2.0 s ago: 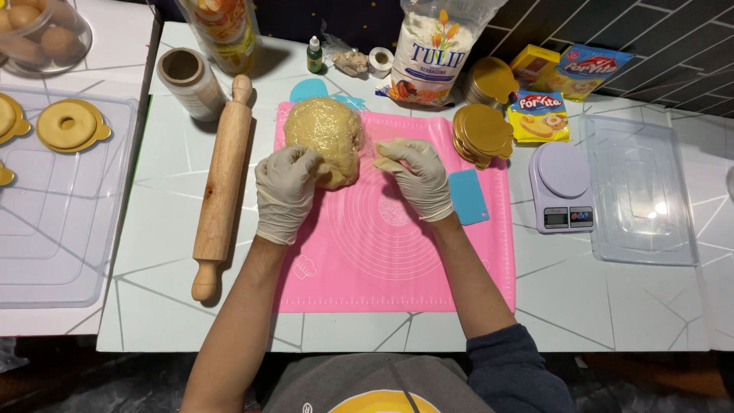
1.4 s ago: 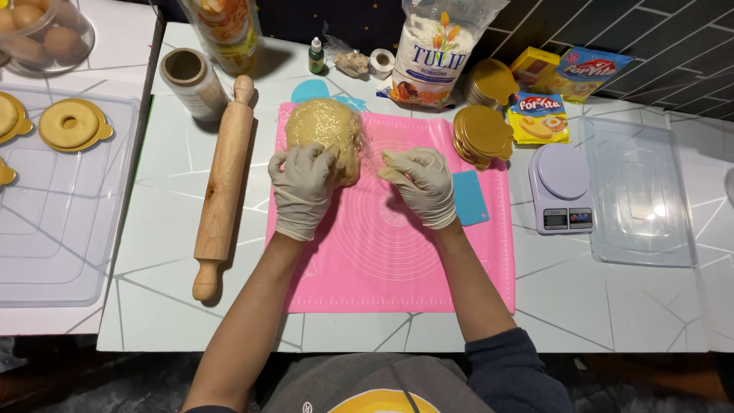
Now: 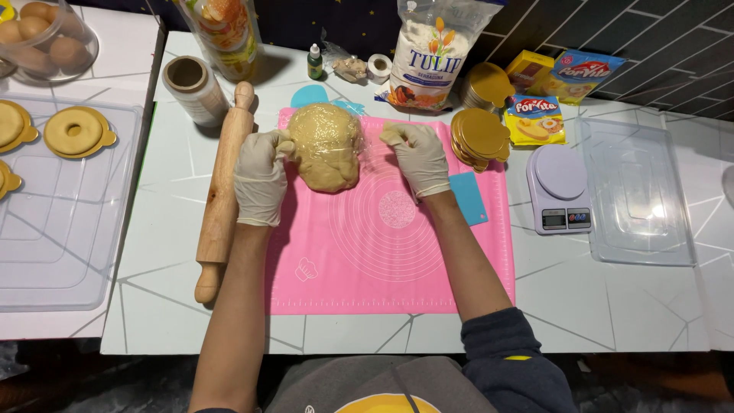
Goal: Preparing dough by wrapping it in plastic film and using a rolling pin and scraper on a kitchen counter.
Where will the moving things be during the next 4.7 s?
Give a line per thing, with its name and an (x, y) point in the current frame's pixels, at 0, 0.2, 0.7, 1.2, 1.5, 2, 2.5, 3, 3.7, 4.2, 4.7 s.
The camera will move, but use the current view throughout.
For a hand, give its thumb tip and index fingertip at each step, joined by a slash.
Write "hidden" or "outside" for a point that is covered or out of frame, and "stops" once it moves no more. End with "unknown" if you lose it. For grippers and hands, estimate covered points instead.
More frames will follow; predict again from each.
blue plastic dough scraper: (468, 198) (468, 198) (467, 193) (467, 170) (356, 163) (329, 169) (337, 168) (337, 176) (350, 164) (357, 169) (364, 159)
oblong piece of dough: hidden hidden hidden hidden hidden hidden hidden hidden (333, 182) (345, 182) (317, 185)
left hand: (292, 143)/(288, 143) (269, 137)/(275, 131) (302, 174)/(313, 163) (361, 207)/(350, 171) (359, 213)/(340, 183) (321, 179)/(311, 150) (323, 169)/(329, 149) (319, 173)/(327, 151) (301, 169)/(316, 159) (333, 182)/(348, 168) (367, 205)/(338, 214)
right hand: (380, 134)/(387, 127) (408, 121)/(419, 104) (444, 199)/(488, 194) (453, 171)/(467, 164) (358, 175)/(351, 157) (339, 175)/(337, 167) (339, 179)/(340, 169) (337, 184)/(337, 174) (361, 172)/(354, 154) (367, 180)/(362, 169) (371, 166)/(367, 153)

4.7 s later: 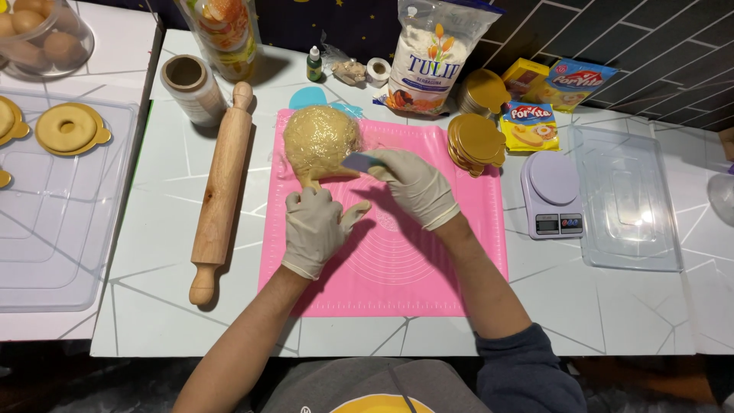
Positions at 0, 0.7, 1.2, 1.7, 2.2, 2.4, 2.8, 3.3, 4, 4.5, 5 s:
blue plastic dough scraper: (362, 163) (304, 178) (384, 175) (473, 182) (450, 221) (451, 223) (459, 223) stops
oblong piece of dough: (314, 188) (327, 207) (355, 204) (404, 196) (400, 205) stops
lavender digital kitchen scale: (554, 195) (554, 195) (554, 195) (554, 195) (554, 195) (554, 195) (558, 194) (551, 195) (540, 203) stops
left hand: (364, 209)/(334, 217) (285, 177)/(294, 205) (384, 229)/(339, 177) (409, 211)/(404, 182) (400, 224)/(389, 188) (395, 221)/(393, 191) stops
right hand: (368, 170)/(365, 157) (317, 195)/(312, 180) (389, 181)/(390, 167) (468, 182)/(478, 172) (445, 226)/(460, 200) (461, 214)/(471, 196) (543, 208)/(590, 197) (515, 171)/(573, 169) (542, 227)/(567, 227) (542, 225)/(567, 227) (572, 231)/(572, 224)

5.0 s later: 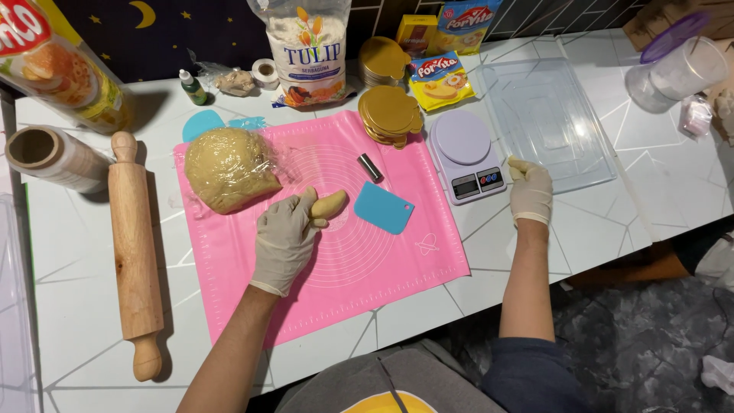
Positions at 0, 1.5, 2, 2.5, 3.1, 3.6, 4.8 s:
oblong piece of dough: (327, 205) (327, 204) (330, 207) (320, 213) (314, 216) (329, 224) (461, 134)
clear rectangular plastic lid: (549, 126) (541, 132) (535, 137) stops
left hand: (327, 218)/(315, 190) (320, 214)/(315, 194) (333, 222)/(323, 201) (328, 219)/(319, 198) (313, 219)/(312, 222) (315, 205)/(319, 226) (320, 218)/(311, 210)
right hand: (511, 171)/(509, 163) (522, 176)/(521, 172) (380, 206)/(395, 166) (316, 227)/(316, 198) (311, 226)/(311, 203) (323, 221)/(325, 225) (467, 144)/(457, 114)

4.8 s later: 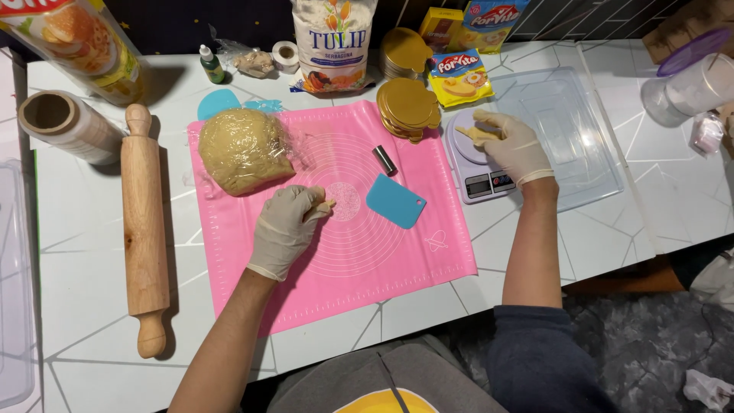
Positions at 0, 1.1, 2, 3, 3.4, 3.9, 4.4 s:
oblong piece of dough: (479, 134) (489, 141) (372, 207) (365, 222) (366, 219) (478, 132) (486, 133)
small scrap of dough: (325, 206) (322, 208) (294, 201) (294, 201) (294, 201) (309, 200) (309, 198)
left hand: (333, 209)/(324, 201) (324, 211)/(312, 204) (359, 215)/(348, 194) (338, 219)/(341, 195) (336, 213)/(327, 219) (309, 192)/(299, 168) (312, 193)/(292, 162)
right hand: (484, 145)/(476, 114) (409, 169)/(408, 149) (365, 210)/(366, 191) (361, 200)/(353, 211) (351, 224)/(350, 217) (470, 132)/(476, 116) (372, 202)/(353, 199)

